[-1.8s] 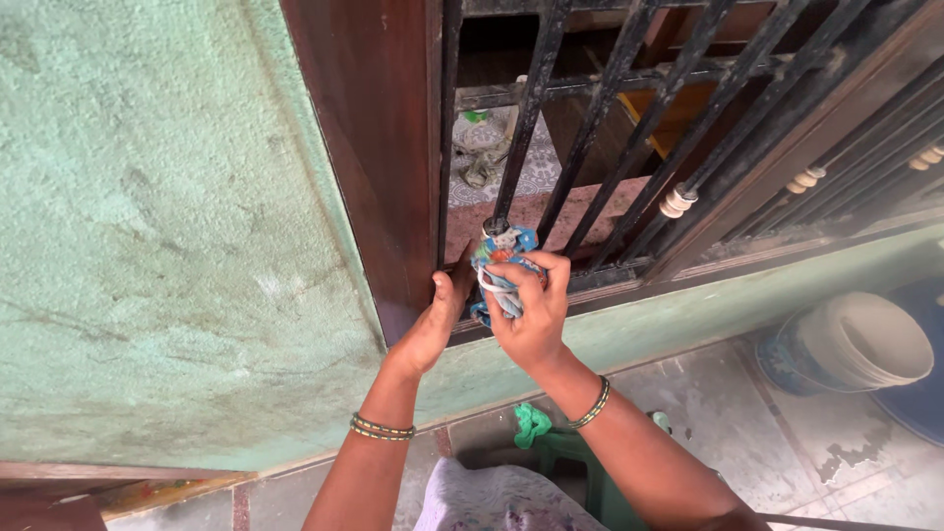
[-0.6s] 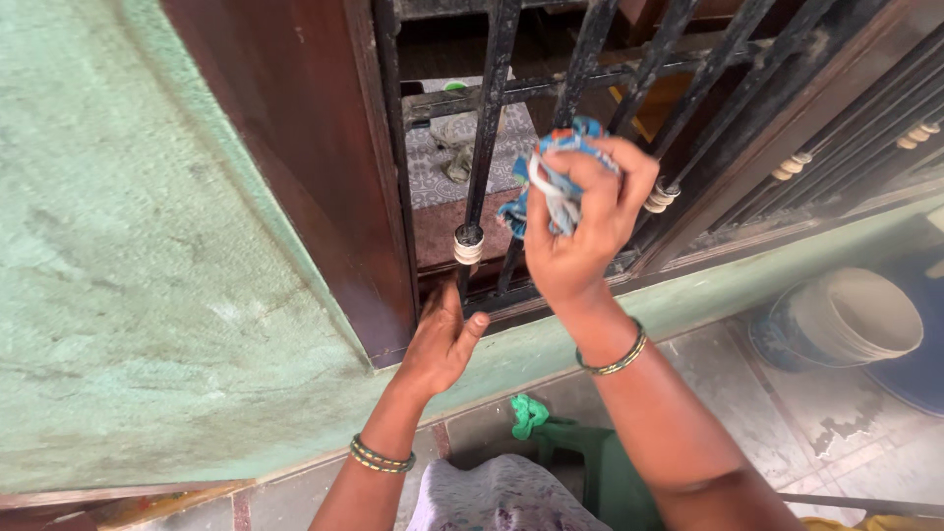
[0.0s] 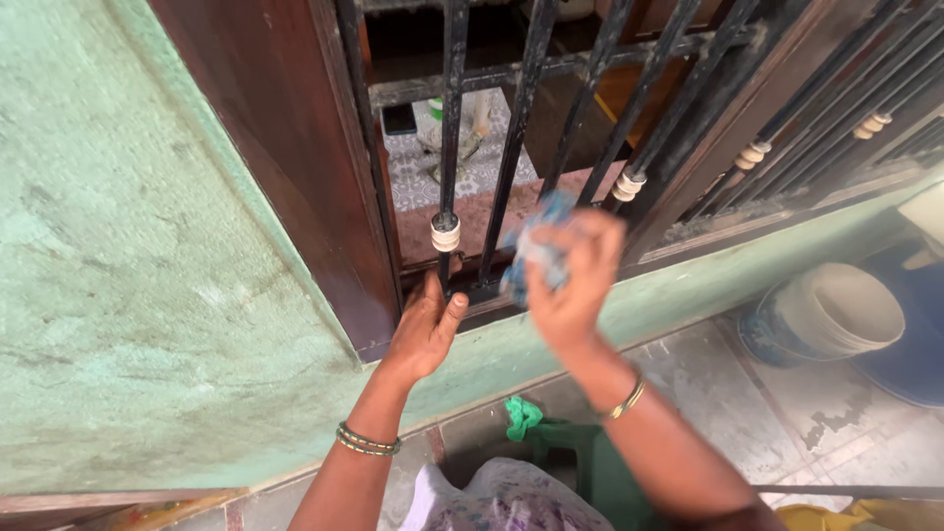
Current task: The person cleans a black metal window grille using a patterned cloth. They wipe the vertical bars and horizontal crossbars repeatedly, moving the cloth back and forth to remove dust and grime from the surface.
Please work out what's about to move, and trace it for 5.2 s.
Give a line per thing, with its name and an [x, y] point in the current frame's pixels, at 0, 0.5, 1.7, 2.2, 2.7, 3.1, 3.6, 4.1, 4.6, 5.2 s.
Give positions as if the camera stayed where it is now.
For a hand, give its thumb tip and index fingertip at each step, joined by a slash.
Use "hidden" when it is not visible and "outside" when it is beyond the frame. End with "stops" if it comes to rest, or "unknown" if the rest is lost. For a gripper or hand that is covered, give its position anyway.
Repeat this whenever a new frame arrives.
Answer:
blue patterned cloth: [537, 248] [536, 260] [675, 170] [657, 200] [613, 237] [634, 223] [578, 244] [612, 129] [526, 288] [502, 245]
left hand: [465, 293]/[450, 260] [471, 298]/[455, 260] [487, 294]/[448, 263] [490, 289]/[450, 260] [483, 285]/[446, 271] [476, 284]/[444, 271] [477, 289]/[446, 271] [473, 289]/[441, 268] [456, 308]/[442, 273] [459, 314]/[433, 270]
right hand: [532, 254]/[543, 234] [527, 258]/[535, 243] [672, 167]/[694, 143] [647, 185]/[659, 173] [609, 228]/[621, 215] [622, 226]/[638, 209] [567, 250]/[572, 232] [585, 137]/[628, 102] [520, 298]/[524, 272] [492, 265]/[496, 245]

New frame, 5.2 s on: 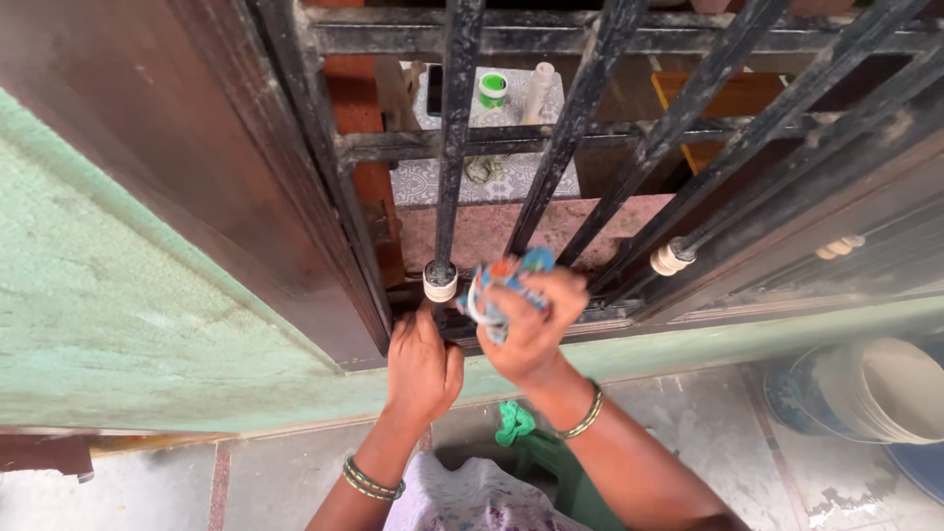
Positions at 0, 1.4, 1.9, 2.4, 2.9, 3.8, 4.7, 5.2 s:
blue patterned cloth: [501, 291] [446, 328] [495, 346] [563, 173] [508, 297] [727, 174] [539, 238] [482, 272]
left hand: [450, 345]/[432, 295] [432, 390]/[403, 348] [517, 382]/[484, 313] [545, 220]/[570, 175] [479, 325]/[492, 301] [660, 211]/[707, 174] [477, 270]/[525, 235] [423, 296]/[449, 268]
right hand: [489, 307]/[493, 293] [436, 350]/[427, 325] [514, 357]/[515, 314] [622, 196]/[641, 166] [531, 304]/[539, 301] [786, 181]/[791, 165] [614, 251]/[604, 224] [532, 269]/[521, 262]

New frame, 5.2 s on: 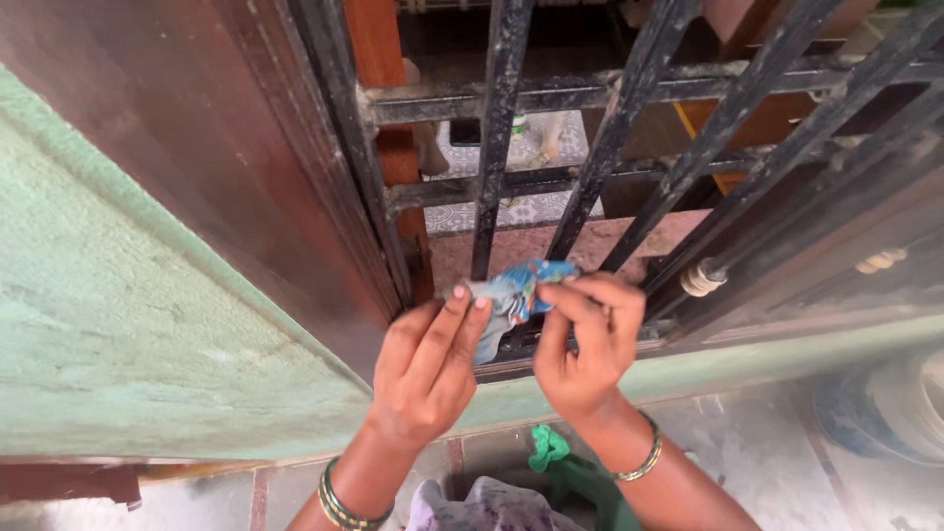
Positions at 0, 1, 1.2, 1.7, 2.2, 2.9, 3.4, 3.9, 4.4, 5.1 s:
blue patterned cloth: [510, 298] [488, 358] [511, 348] [660, 243] [616, 321] [660, 312] [628, 313] [663, 254] [600, 294] [542, 182]
left hand: [452, 322]/[477, 295] [459, 397]/[469, 364] [487, 392]/[505, 357] [624, 272]/[647, 261] [591, 363]/[621, 337] [628, 342]/[661, 318] [593, 334]/[615, 317] [619, 278]/[656, 260] [563, 309]/[579, 298] [481, 258]/[499, 185]
right hand: [561, 294]/[551, 288] [519, 368]/[507, 362] [553, 355]/[543, 346] [713, 252]/[706, 250] [651, 335]/[644, 324] [695, 330]/[691, 317] [655, 319]/[651, 315] [721, 266]/[720, 256] [635, 302]/[626, 298] [622, 227]/[608, 206]

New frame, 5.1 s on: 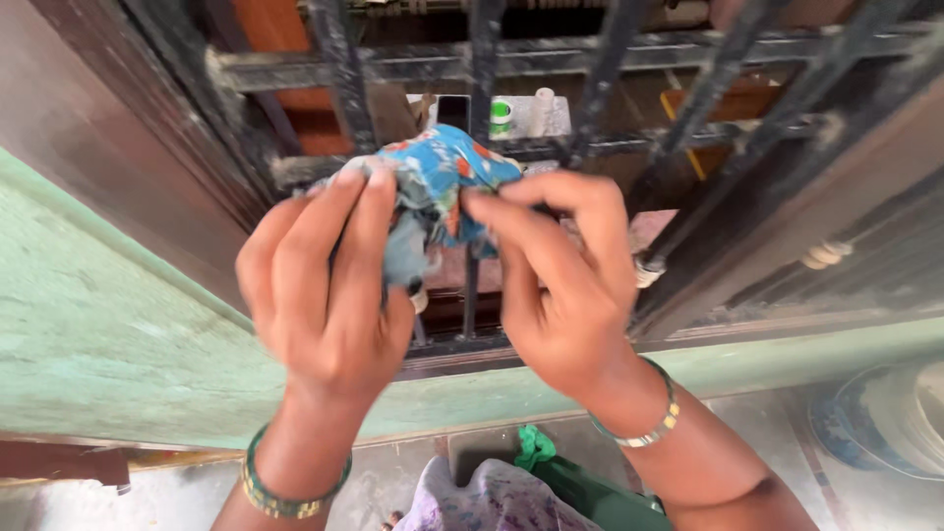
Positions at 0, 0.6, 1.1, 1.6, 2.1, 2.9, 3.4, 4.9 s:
blue patterned cloth: [431, 189] [443, 325] [458, 339] [479, 342] [615, 251] [593, 291] [619, 281] [511, 208]
left hand: [377, 263]/[380, 192] [397, 368]/[413, 329] [410, 363]/[421, 339] [439, 385]/[457, 352] [560, 269]/[586, 258] [537, 329]/[570, 293] [576, 289]/[602, 273] [484, 249]/[484, 192]
right hand: [522, 234]/[493, 213] [487, 342]/[475, 330] [496, 337]/[481, 334] [517, 350]/[503, 340] [655, 267]/[648, 261] [658, 305]/[641, 290] [660, 276]/[648, 270] [569, 240]/[560, 229]

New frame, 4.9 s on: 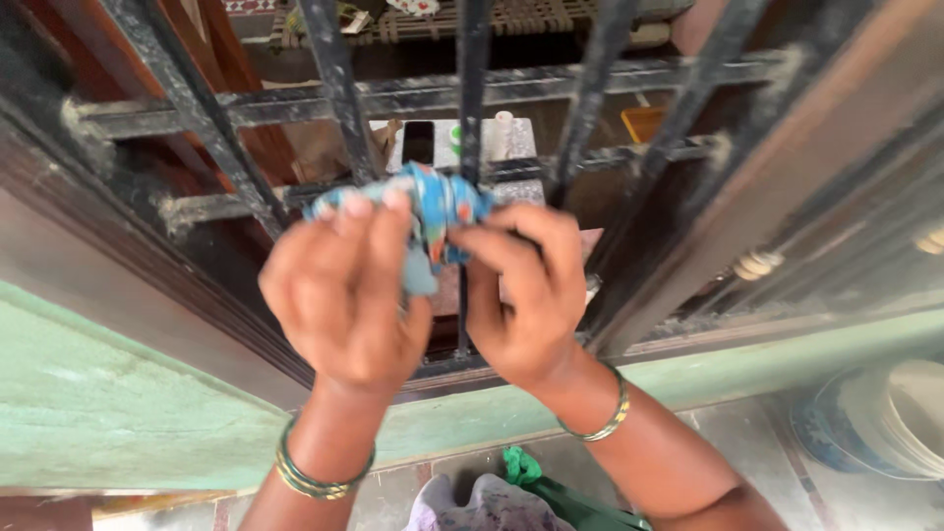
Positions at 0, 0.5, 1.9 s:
blue patterned cloth: [423, 214] [434, 342] [400, 343]
left hand: [401, 256]/[389, 197] [419, 361]/[423, 340] [352, 379]/[365, 349]
right hand: [489, 244]/[471, 231] [469, 354]/[452, 344] [433, 345]/[416, 334]

